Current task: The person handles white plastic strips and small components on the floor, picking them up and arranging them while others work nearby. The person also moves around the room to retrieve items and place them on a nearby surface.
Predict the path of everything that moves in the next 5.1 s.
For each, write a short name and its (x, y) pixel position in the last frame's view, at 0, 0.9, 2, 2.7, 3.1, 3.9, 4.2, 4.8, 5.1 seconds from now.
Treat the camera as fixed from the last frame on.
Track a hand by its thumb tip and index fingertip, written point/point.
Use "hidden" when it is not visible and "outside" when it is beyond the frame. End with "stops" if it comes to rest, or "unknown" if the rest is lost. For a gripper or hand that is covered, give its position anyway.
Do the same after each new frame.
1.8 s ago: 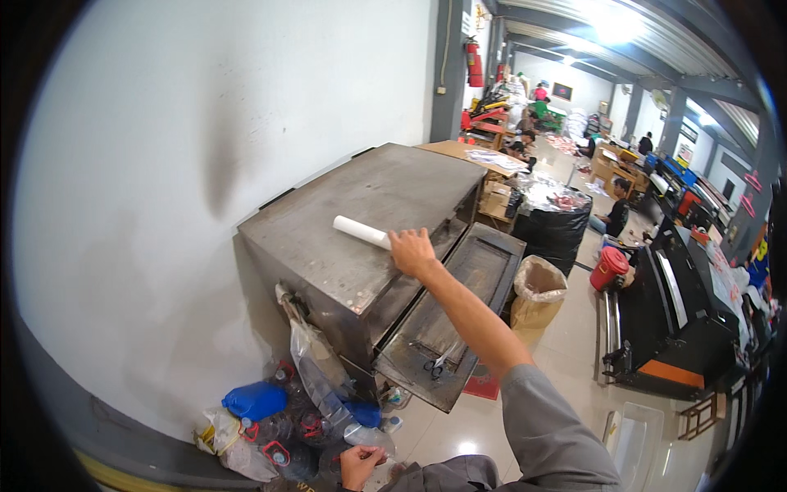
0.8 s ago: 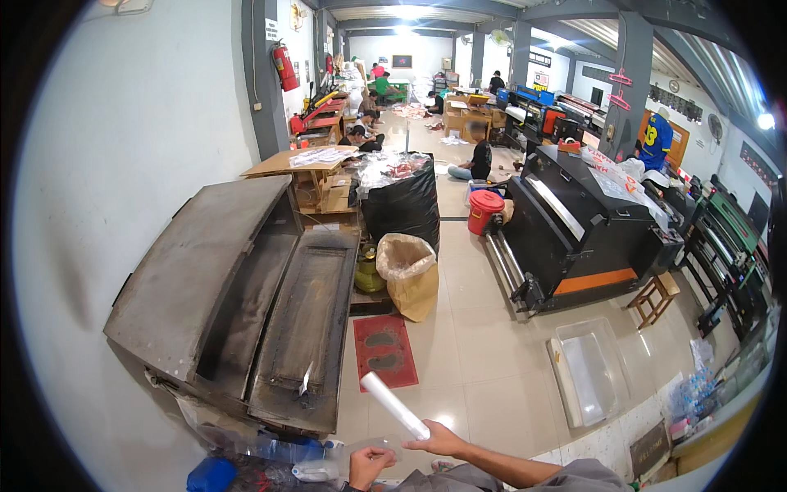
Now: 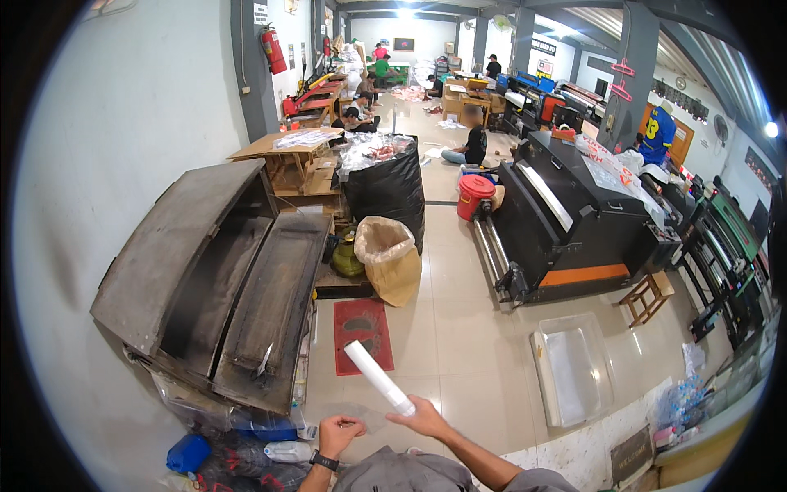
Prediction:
white paper roll: (380, 379) (411, 413) (378, 411) (368, 416) (364, 411) hidden hidden hidden hidden
clear plastic sleeve: (301, 424) (294, 422) (307, 424) (372, 409) (368, 403) (271, 439) (260, 431) (249, 429) (240, 434)
left hand: (361, 424)/(359, 422) (365, 403)/(364, 403) (368, 399)/(364, 399) (375, 424)/(376, 409) (365, 419)/(366, 412) (322, 428)/(334, 422) (310, 429)/(326, 422) (299, 445)/(298, 448) (301, 442)/(300, 443)
right hand: (389, 417)/(401, 406) (442, 431)/(435, 412) (380, 417)/(382, 398) (373, 423)/(381, 417) (366, 408)/(359, 403) (320, 432)/(312, 426) (310, 429)/(302, 420) (293, 433)/(290, 428) (285, 431)/(282, 429)

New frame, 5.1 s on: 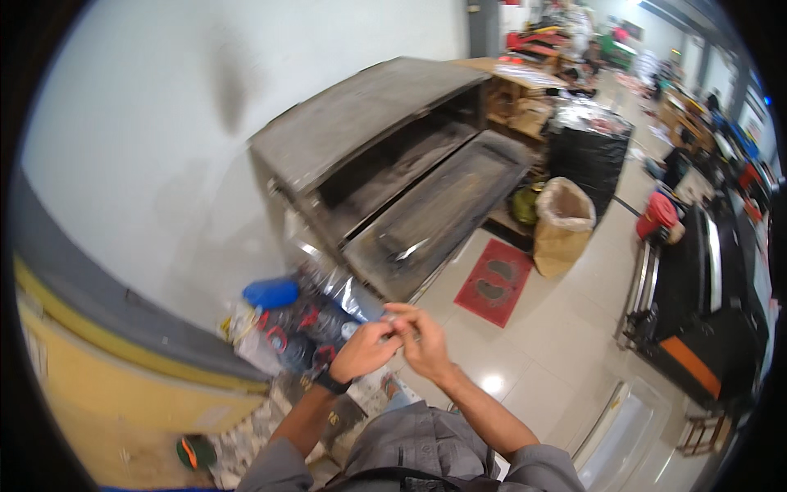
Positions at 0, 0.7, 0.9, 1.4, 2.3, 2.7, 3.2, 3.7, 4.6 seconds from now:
clear plastic sleeve: (354, 299) (342, 287) (347, 288) (360, 288) (347, 288) (366, 291) (344, 308) (401, 321) (354, 302)
left hand: (408, 339)/(402, 339) (384, 329)/(375, 317) (380, 334)/(367, 322) (393, 341)/(383, 331) (382, 328)/(377, 322) (386, 333)/(383, 326) (373, 331)/(369, 323) (392, 379)/(385, 381) (339, 355)/(338, 356)
right hand: (401, 321)/(400, 316) (393, 327)/(395, 323) (386, 323)/(387, 318) (393, 332)/(394, 321) (386, 335)/(377, 332) (394, 335)/(387, 328) (399, 342)/(396, 339) (400, 354)/(416, 361) (397, 267)/(405, 272)

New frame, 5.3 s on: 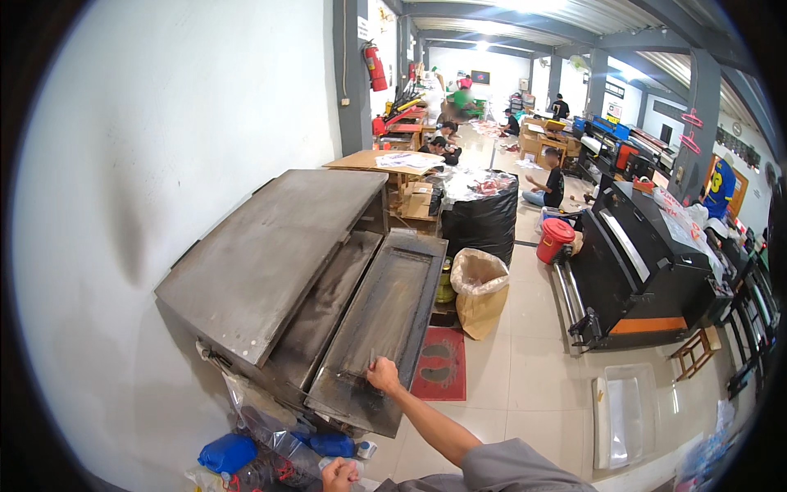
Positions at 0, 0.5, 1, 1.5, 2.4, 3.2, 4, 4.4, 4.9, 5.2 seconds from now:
clear plastic sleeve: (295, 453) (341, 436) (382, 458) (400, 487) outside (319, 484) outside outside outside outside
black-handled scissors: (373, 362) (401, 416) (436, 446) (431, 461) (448, 460) (293, 393) outside outside outside outside
left hand: (348, 462)/(354, 467) (404, 438)/(401, 436) (446, 461)/(437, 460) outside outside/(322, 488) outside/(365, 487) outside outside outside outside
right hand: (367, 370)/(373, 369) (403, 413)/(421, 416) (447, 456)/(442, 443) (430, 472)/(424, 463) (451, 478)/(442, 461) (283, 431)/(284, 409) outside outside outside outside

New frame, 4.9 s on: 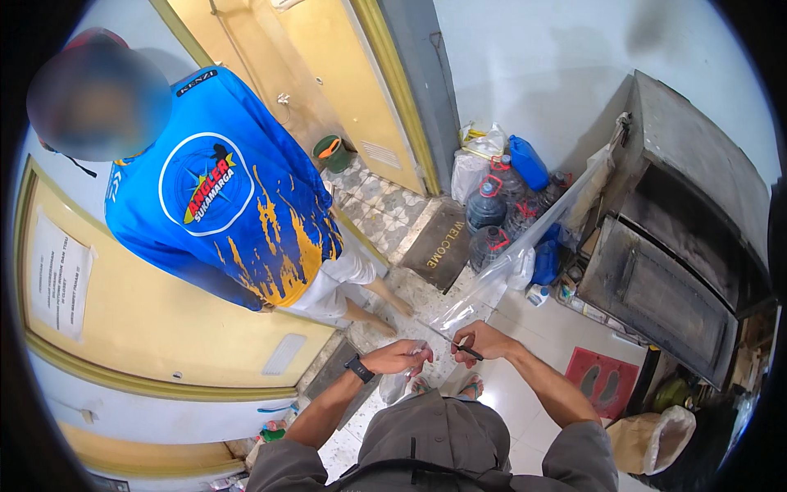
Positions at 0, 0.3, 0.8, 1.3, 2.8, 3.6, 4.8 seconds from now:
white paper roll: (393, 386) (388, 378) (488, 419) outside hidden hidden hidden
clear plastic sleeve: (403, 375) (399, 371) (492, 408) outside hidden hidden hidden
black-handled scissors: (457, 344) (457, 344) (522, 447) outside hidden hidden hidden
left hand: (429, 356)/(431, 362) (430, 358)/(424, 367) (532, 378)/(520, 384) outside unknown
right hand: (453, 361)/(455, 354) (453, 361)/(455, 352) (504, 453)/(510, 453) outside unknown

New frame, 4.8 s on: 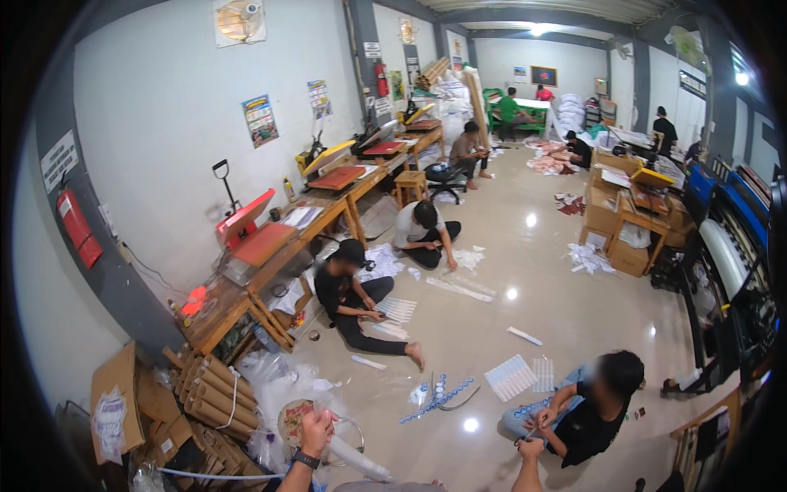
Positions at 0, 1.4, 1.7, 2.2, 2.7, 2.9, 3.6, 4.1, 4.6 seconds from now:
white paper roll: (358, 459) (360, 422) (365, 432) (374, 448) outside outside hidden hidden hidden
clear plastic sleeve: (347, 450) (359, 414) (345, 407) (378, 451) outside outside outside outside hidden
black-handled scissors: (524, 439) (353, 381) hidden hidden hidden hidden hidden hidden hidden
left hand: (327, 410)/(336, 422) (364, 396)/(367, 404) (355, 419)/(360, 415) (385, 456)/(397, 462) outside outside outside unknown
right hand: (519, 441)/(526, 440) (356, 429)/(371, 408) (348, 391)/(348, 394) (416, 439)/(402, 449) outside outside unknown

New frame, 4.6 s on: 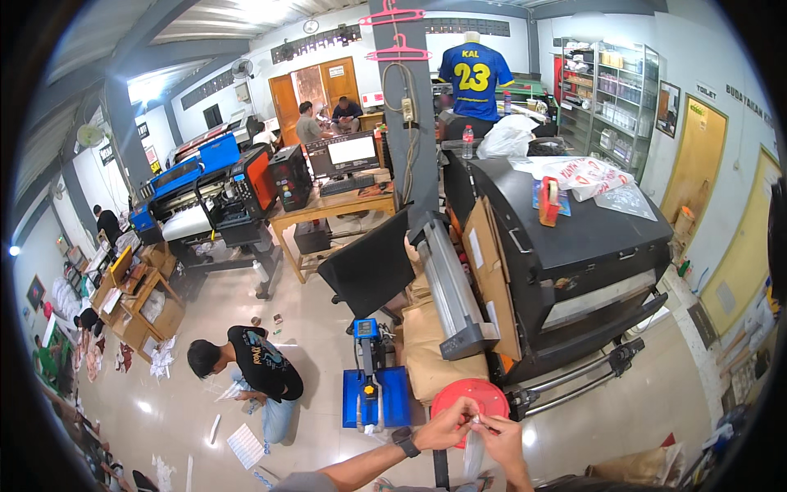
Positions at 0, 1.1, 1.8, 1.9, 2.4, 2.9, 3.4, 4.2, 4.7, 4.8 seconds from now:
white paper roll: (473, 454) hidden hidden hidden (732, 256) (716, 222) (678, 190) (619, 148) hidden hidden
clear plastic sleeve: (473, 443) (713, 329) (735, 282) (734, 275) (731, 253) (714, 220) (676, 188) (618, 147) (573, 130) (565, 129)
left hand: (475, 425)/(477, 411) (712, 330)/(713, 321) (735, 283)/(733, 278) (733, 277)/(731, 273) (728, 247)/(728, 244) (709, 215)/(707, 212) (673, 183)/(671, 183) (615, 144)/(614, 143) (572, 130)/(571, 130) (563, 130)/(562, 130)
right hand: (477, 427)/(483, 416) (714, 330)/(715, 328) (737, 281)/(736, 281) (736, 275)/(735, 274) (727, 249)/(726, 250) (709, 216)/(708, 216) (672, 185)/(671, 185) (614, 145)/(613, 146) (573, 128)/(572, 128) (565, 127)/(564, 128)

